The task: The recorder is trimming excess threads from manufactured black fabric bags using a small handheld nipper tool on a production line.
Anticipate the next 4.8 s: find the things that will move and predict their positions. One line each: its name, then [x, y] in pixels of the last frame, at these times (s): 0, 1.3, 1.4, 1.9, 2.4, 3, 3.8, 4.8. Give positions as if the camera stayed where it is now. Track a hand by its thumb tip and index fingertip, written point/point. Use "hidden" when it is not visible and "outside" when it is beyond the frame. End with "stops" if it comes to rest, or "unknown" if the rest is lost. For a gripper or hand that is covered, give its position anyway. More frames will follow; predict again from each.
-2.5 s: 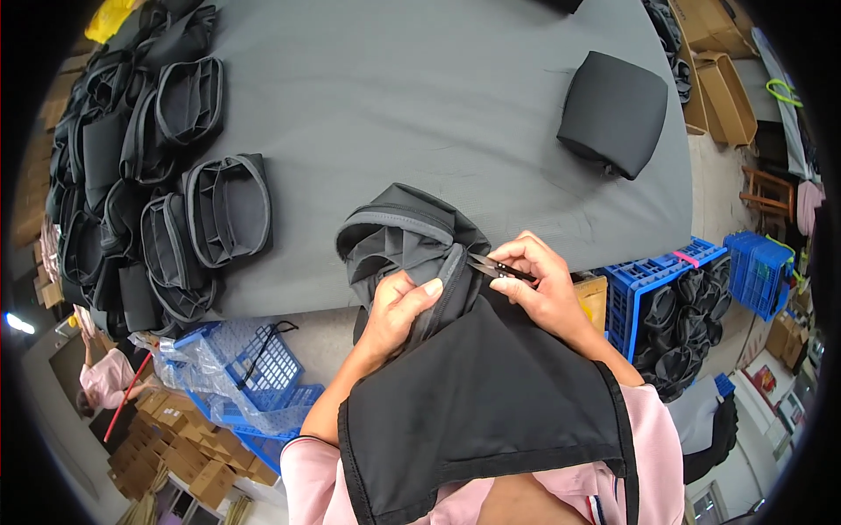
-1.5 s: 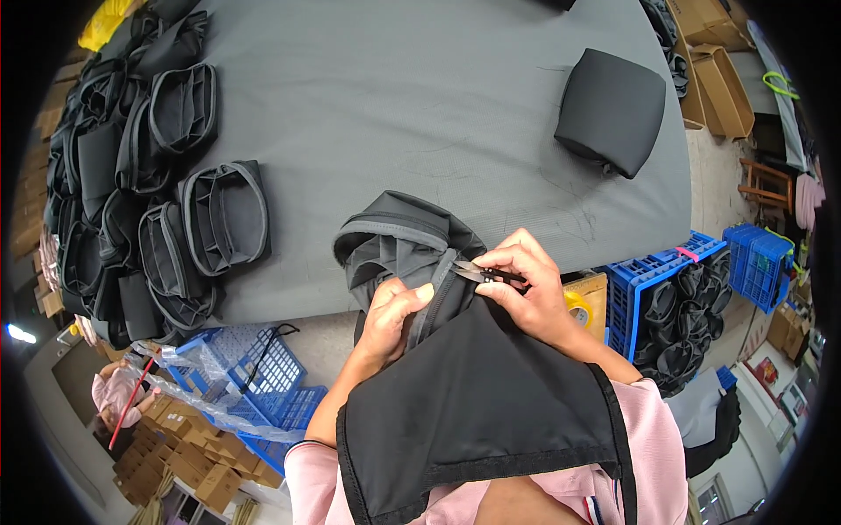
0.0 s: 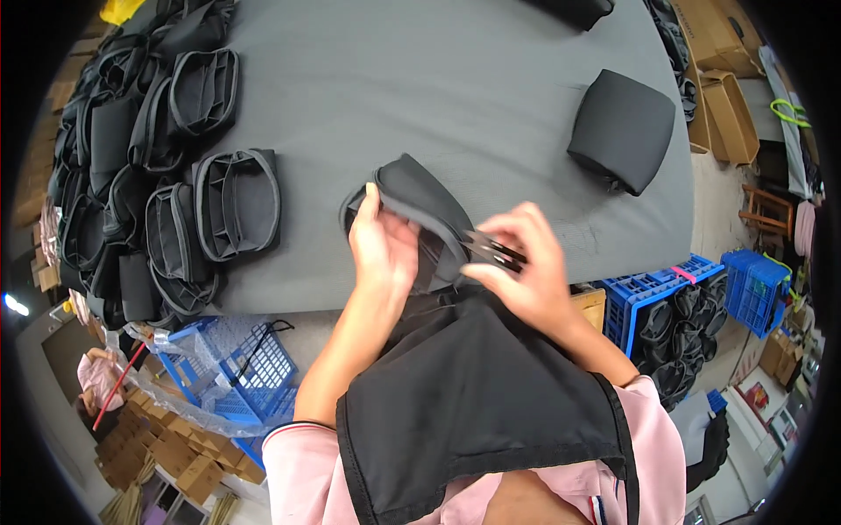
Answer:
small black thread nippers: [494, 251] [492, 237] [492, 236] [481, 231] [483, 216] [481, 207] [484, 214] [465, 187]
black fabric bag: [410, 223] [399, 228] [400, 229] [399, 227] [394, 213] [401, 207] [404, 205] [409, 217]
left hand: [370, 184]/[393, 176] [458, 199]/[434, 206] [458, 200]/[434, 205] [460, 196]/[438, 204] [448, 242]/[422, 227] [449, 206]/[428, 210] [454, 197]/[436, 201] [469, 227]/[451, 217]
right hand: [473, 260]/[491, 229] [480, 244]/[486, 227] [481, 242]/[486, 226] [483, 243]/[487, 224] [462, 230]/[472, 222] [463, 217]/[466, 212] [492, 227]/[494, 209] [465, 186]/[472, 182]

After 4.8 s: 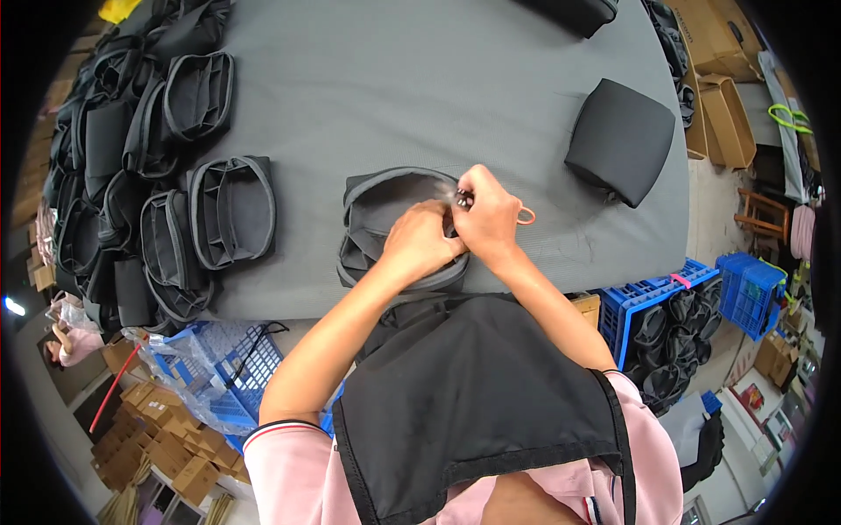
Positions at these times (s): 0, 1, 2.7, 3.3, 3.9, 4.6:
small black thread nippers: [459, 198] [480, 220] [546, 235] [649, 193] [649, 179] [545, 215]
black fabric bag: [402, 228] [417, 248] [174, 183] hidden hidden hidden
black fabric bag: [620, 140] [620, 140] [620, 140] [620, 140] [637, 131] [437, 182]
left hand: [463, 239]/[445, 227] [460, 253]/[451, 231] [169, 200]/[178, 194] [337, 144]/[336, 124] [568, 170]/[571, 120] [478, 196]/[469, 190]
right hand: [459, 197]/[466, 193] [487, 224]/[485, 210] [525, 247]/[528, 225] [636, 187]/[647, 182] [645, 167]/[654, 153] [528, 211]/[523, 203]

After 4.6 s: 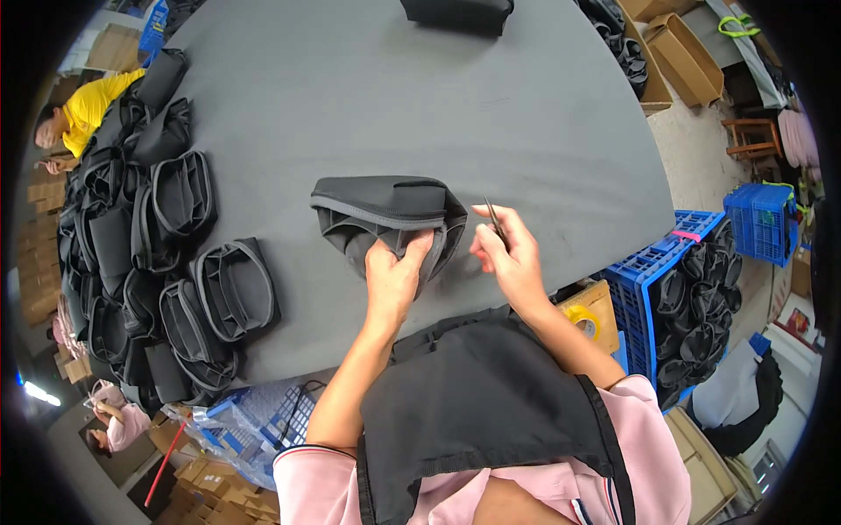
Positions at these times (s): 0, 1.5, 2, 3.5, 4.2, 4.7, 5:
small black thread nippers: [497, 226] [506, 269] [498, 268] [483, 280] [452, 242] [466, 290] [469, 289]
black fabric bag: [390, 226] [409, 218] [407, 203] [405, 309] [367, 283] [386, 292] [404, 303]
left hand: [426, 229]/[423, 224] [468, 224]/[445, 224] [475, 222]/[445, 228] [474, 326]/[462, 324] [424, 275]/[412, 265] [458, 311]/[438, 291] [443, 323]/[439, 310]
right hand: [478, 228]/[475, 221] [495, 270]/[498, 258] [482, 274]/[485, 251] [477, 292]/[482, 294] [447, 245]/[445, 238] [473, 297]/[470, 281] [470, 300]/[464, 284]

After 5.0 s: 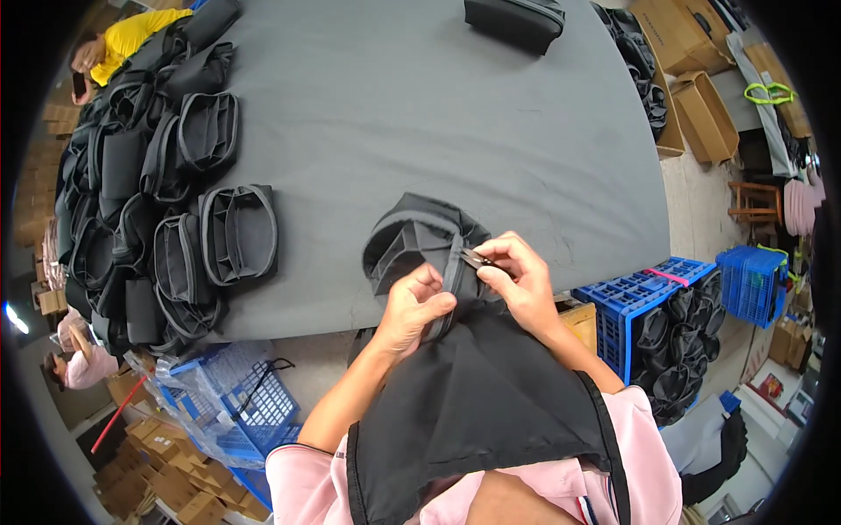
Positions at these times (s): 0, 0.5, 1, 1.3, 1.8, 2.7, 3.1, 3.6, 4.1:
small black thread nippers: [482, 261] [492, 271] [485, 272] [485, 260] [485, 241] [487, 255] [480, 244] [498, 248] [486, 240]
black fabric bag: [424, 256] [429, 260] [431, 260] [429, 254] [413, 235] [405, 244] [406, 244] [408, 237] [405, 229]
left hand: [453, 288]/[448, 279] [458, 289]/[467, 272] [465, 294]/[474, 279] [464, 278]/[473, 267] [416, 201]/[423, 198] [453, 216]/[434, 213] [456, 214]/[437, 213] [453, 202]/[435, 214] [446, 239]/[432, 235]
right hand: [481, 272]/[479, 256] [489, 279]/[492, 264] [487, 279]/[491, 264] [488, 266]/[492, 253] [459, 241]/[476, 229] [473, 254]/[477, 245] [473, 251]/[477, 236] [474, 251]/[482, 236] [467, 247]/[472, 243]

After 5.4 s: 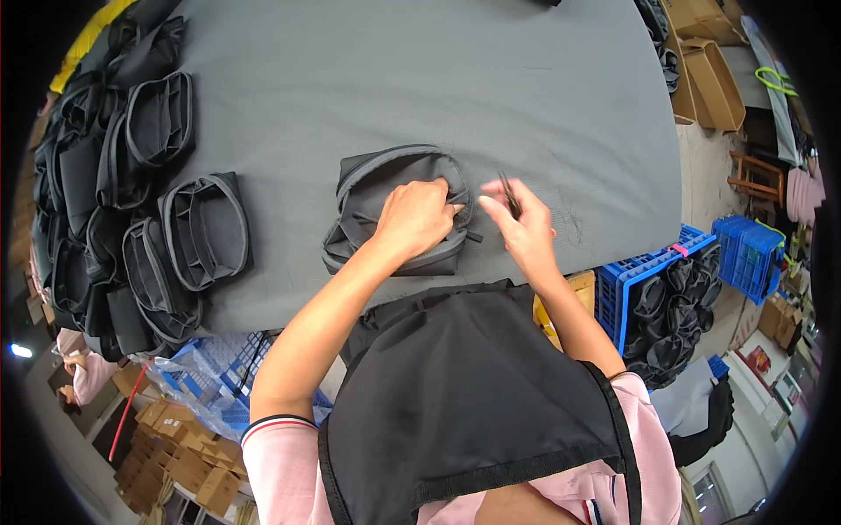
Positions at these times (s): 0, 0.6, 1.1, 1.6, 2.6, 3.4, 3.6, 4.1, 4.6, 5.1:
small black thread nippers: [510, 198] [461, 176] [499, 206] [479, 201] [476, 208] [481, 252] [478, 252] [478, 248] [553, 264] [513, 235]
black fabric bag: [397, 210] [401, 211] [393, 213] [400, 226] [400, 231] [406, 237] [405, 238] [407, 236] [460, 220] [178, 186]
left hand: [454, 207]/[435, 207] [468, 222]/[449, 207] [455, 222]/[432, 204] [453, 243]/[433, 224] [445, 254]/[440, 229] [450, 220]/[441, 202] [452, 220]/[442, 204] [453, 215]/[446, 200] [454, 223]/[471, 207] [139, 185]/[144, 186]
right hand: [484, 201]/[490, 199] [468, 178]/[470, 169] [494, 210]/[501, 189] [480, 210]/[483, 191] [485, 216]/[484, 200] [483, 263]/[486, 242] [482, 261]/[485, 243] [486, 255]/[489, 240] [523, 263]/[540, 238] [492, 228]/[491, 217]

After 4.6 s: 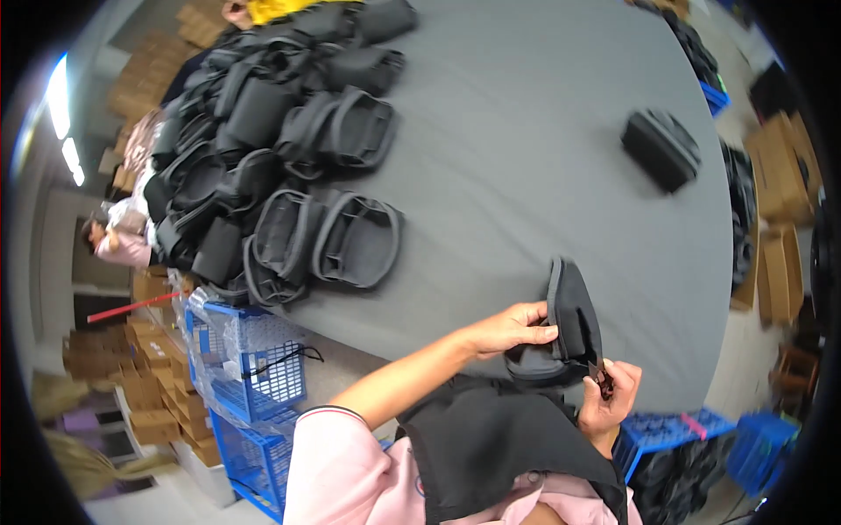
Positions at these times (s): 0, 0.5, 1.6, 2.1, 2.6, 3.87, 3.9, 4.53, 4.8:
small black thread nippers: [603, 379] [582, 354] [713, 201] [680, 174] [588, 335] [574, 312] [575, 313] [555, 319] [551, 345]
black fabric bag: [557, 328] [401, 203] hidden hidden hidden hidden hidden hidden hidden
black fabric bag: [661, 150] [661, 150] [661, 150] [657, 138] [544, 279] [501, 292] [501, 292] [474, 300] [470, 306]
left hand: [558, 326]/[567, 322] [370, 178]/[370, 181] [550, 169]/[549, 165] [548, 181]/[547, 174] [551, 215]/[557, 254] [557, 313]/[529, 303] [553, 308]/[525, 303] [516, 315]/[502, 318] [512, 319]/[500, 322]
right hand: [583, 374]/[602, 358] [571, 344]/[573, 336] [700, 191]/[695, 196] [661, 170]/[671, 168] [588, 316]/[585, 312] [557, 305]/[561, 310] [553, 306]/[559, 310] [537, 325]/[535, 319] [538, 346]/[552, 329]

